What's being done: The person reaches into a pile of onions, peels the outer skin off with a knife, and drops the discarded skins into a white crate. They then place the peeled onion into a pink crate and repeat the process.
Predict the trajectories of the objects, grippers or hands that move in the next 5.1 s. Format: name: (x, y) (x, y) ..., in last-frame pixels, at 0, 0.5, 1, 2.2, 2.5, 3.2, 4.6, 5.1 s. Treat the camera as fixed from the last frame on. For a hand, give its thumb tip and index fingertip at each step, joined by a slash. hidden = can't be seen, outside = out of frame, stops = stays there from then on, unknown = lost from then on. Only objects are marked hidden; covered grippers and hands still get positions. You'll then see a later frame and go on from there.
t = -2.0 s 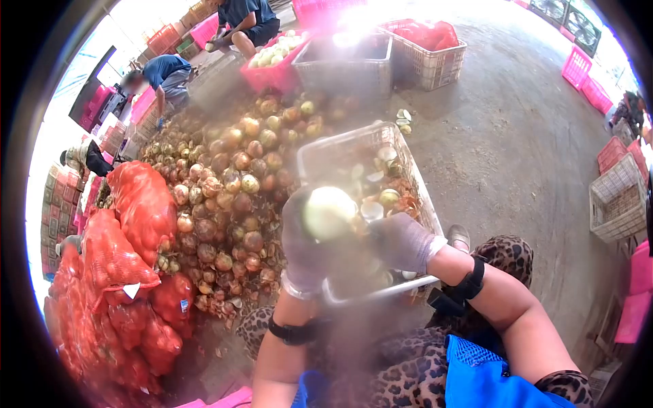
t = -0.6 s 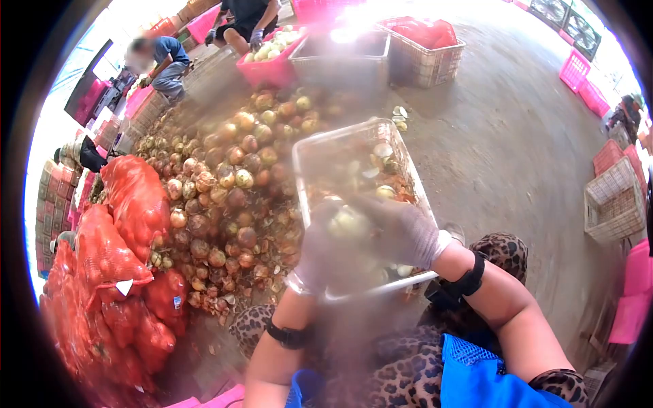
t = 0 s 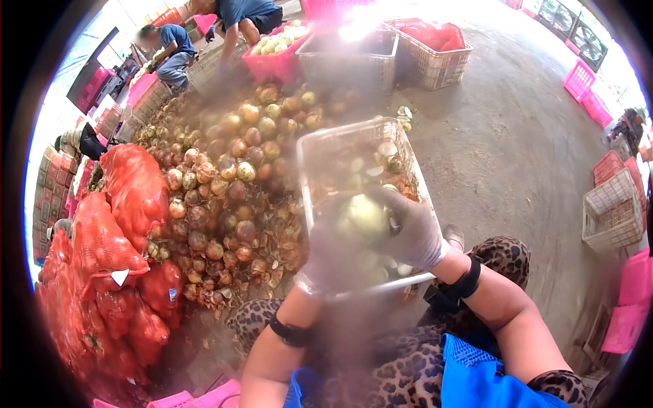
small knife: (393, 222) (393, 199) hidden (374, 220) (372, 212) (338, 206) (353, 221) (356, 218)
pale peeled onion: (365, 216) (373, 191) (279, 215) hidden hidden hidden hidden hidden
large onion: hidden hidden hidden (228, 253) (241, 224) (250, 218) (308, 210) (316, 226)
left hand: (367, 238)/(358, 194) (395, 233)/(367, 178) (288, 243)/(293, 203) (235, 265)/(226, 258) (245, 222)/(237, 224) (234, 210)/(253, 202) (325, 219)/(298, 176) (281, 222)/(331, 200)
right hand: (365, 236)/(370, 193) (372, 210)/(378, 181) (397, 198)/(386, 179) (371, 231)/(369, 216) (374, 223)/(373, 209) (327, 225)/(328, 205) (359, 239)/(365, 234) (371, 230)/(377, 228)

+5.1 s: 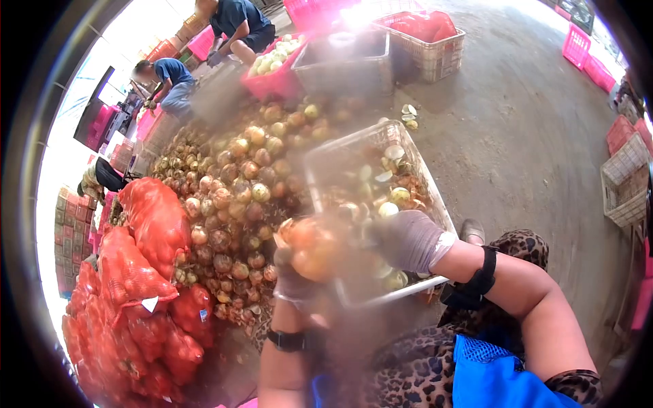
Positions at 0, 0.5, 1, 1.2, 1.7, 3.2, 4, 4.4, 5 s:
small knife: (359, 233) hidden hidden hidden (392, 215) (347, 235) hidden hidden (334, 231)
large onion: (316, 248) (325, 253) (335, 254) (351, 237) (329, 245) (346, 227) (352, 230) (362, 234) (304, 214)
left hand: (281, 249)/(330, 220) (316, 269)/(313, 218) (316, 254)/(342, 223) (360, 246)/(358, 214) (290, 259)/(318, 214) (333, 240)/(340, 214) (339, 238)/(341, 212) (357, 248)/(356, 219) (317, 228)/(305, 202)
right hand: (374, 243)/(381, 240) (354, 280)/(360, 274) (367, 239)/(366, 219) (366, 235)/(365, 224) (390, 220)/(395, 194) (381, 243)/(384, 216) (396, 245)/(391, 212) (397, 235)/(403, 229) (359, 251)/(361, 225)

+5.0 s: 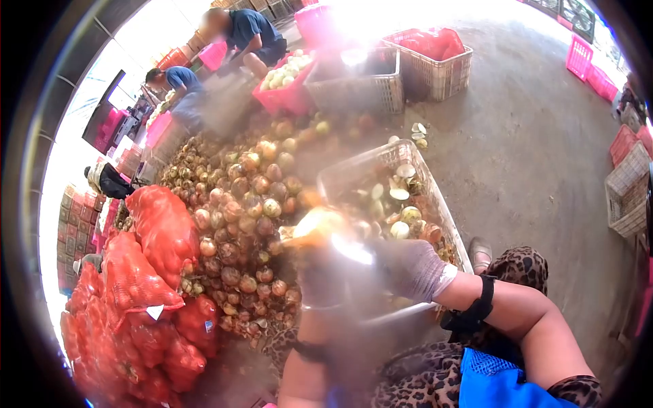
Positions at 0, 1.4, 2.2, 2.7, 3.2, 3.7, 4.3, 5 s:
small knife: (352, 250) (412, 203) (465, 151) (503, 111) hidden hidden (395, 242) (335, 252)
large onion: (322, 233) (333, 250) (367, 240) (300, 262) outside hidden hidden hidden
medium onion: hidden hidden hidden hidden hidden hidden (274, 284) (310, 262)
large piece of onion skin: hidden hidden hidden (460, 120) (355, 269) (355, 269) (355, 269) hidden
left hand: (336, 246)/(323, 221) (284, 260)/(331, 221) (355, 253)/(348, 228) (268, 268)/(310, 238) outside outside (278, 282)/(271, 286) (277, 239)/(293, 232)
right hand: (376, 270)/(379, 245) (406, 220)/(403, 216) (393, 234)/(395, 239) (484, 131)/(474, 134) (404, 233)/(396, 229) (406, 232)/(389, 228) (395, 249)/(392, 236) (323, 284)/(312, 244)

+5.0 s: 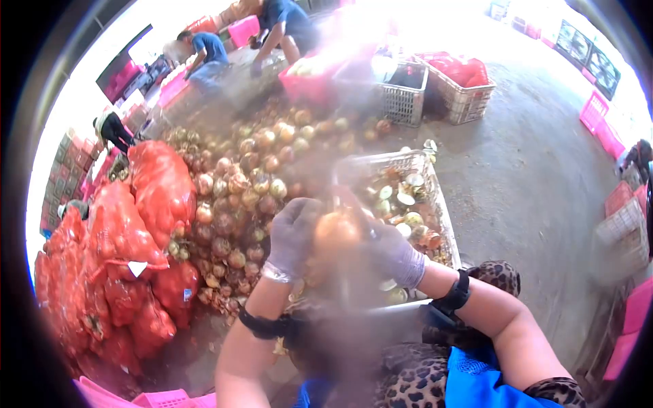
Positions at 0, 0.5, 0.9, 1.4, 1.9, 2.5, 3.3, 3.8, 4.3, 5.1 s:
small knife: (365, 226) (399, 232) (386, 245) (388, 246) (386, 247) (383, 250) (415, 225) (409, 240) (367, 246) (388, 245)
medium onion: (338, 233) (355, 216) (350, 223) (352, 222) (340, 241) (358, 236) (386, 241) (378, 236) (379, 239) (360, 222)
left hand: (313, 205)/(322, 204) (346, 231)/(354, 197) (355, 246)/(347, 195) (358, 244)/(350, 194) (315, 240)/(343, 222) (359, 239)/(361, 214) (389, 255)/(383, 227) (378, 239)/(376, 215) (397, 261)/(387, 232) (367, 234)/(365, 205)
right hand: (349, 254)/(344, 217) (400, 248)/(397, 236) (386, 260)/(391, 249) (392, 260)/(395, 243) (392, 254)/(403, 251) (386, 278)/(385, 273) (406, 226)/(403, 224) (396, 251)/(389, 224) (400, 268)/(406, 245) (389, 262)/(379, 242)

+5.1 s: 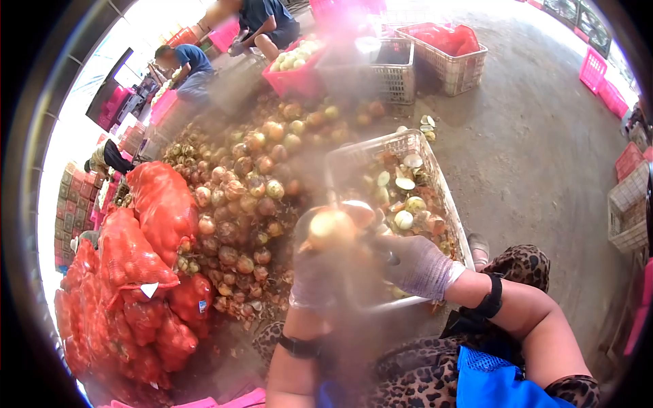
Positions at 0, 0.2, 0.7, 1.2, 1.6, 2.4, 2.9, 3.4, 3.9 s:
small knife: (373, 248) (375, 248) (368, 237) (354, 238) (385, 218) (387, 205) (395, 231) (381, 231) (340, 243)
medium onion: (332, 231) (318, 225) (333, 228) (351, 235) (361, 242) (357, 236) (362, 245) (346, 241) (349, 235)
left hand: (337, 245)/(339, 208) (314, 234)/(324, 212) (334, 238)/(342, 218) (362, 252)/(353, 215) (355, 262)/(362, 226) (335, 256)/(353, 226) (331, 231)/(368, 225) (333, 246)/(349, 221) (318, 224)/(363, 219)
right hand: (377, 266)/(363, 245) (385, 264)/(373, 238) (381, 251)/(376, 213) (381, 263)/(374, 241) (386, 245)/(377, 237) (390, 221)/(384, 190) (383, 252)/(382, 234) (374, 250)/(367, 221) (376, 267)/(363, 231)

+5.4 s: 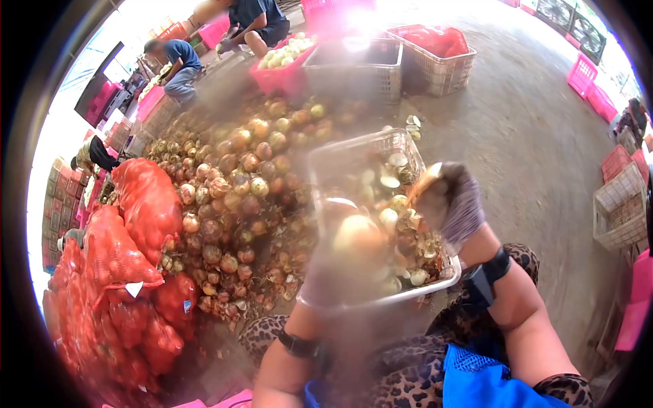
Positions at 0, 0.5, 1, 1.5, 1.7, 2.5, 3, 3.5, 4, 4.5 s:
small knife: hidden (336, 235) (396, 190) (385, 202) (380, 207) (365, 224) (345, 229) (375, 228) (364, 239) (361, 237)
medium onion: (358, 238) (341, 229) (334, 236) outside hidden hidden hidden hidden hidden hidden
small brown onion: hidden hidden hidden hidden hidden (276, 266) (313, 233) (321, 205) (311, 216) (318, 225)
left hand: (355, 258)/(365, 218) (364, 236)/(359, 213) (330, 254)/(335, 219) outside outside (279, 259)/(280, 261) (291, 216)/(314, 207) (327, 218)/(324, 178) (322, 228)/(315, 190) (307, 227)/(323, 210)
right hand: (447, 167)/(442, 179) (369, 273)/(354, 217) (407, 200)/(406, 185) (380, 249)/(363, 231) (373, 258)/(353, 235) (368, 238)/(364, 223) (331, 242)/(326, 208) (376, 251)/(379, 245) (364, 252)/(372, 248) (375, 249)/(386, 244)

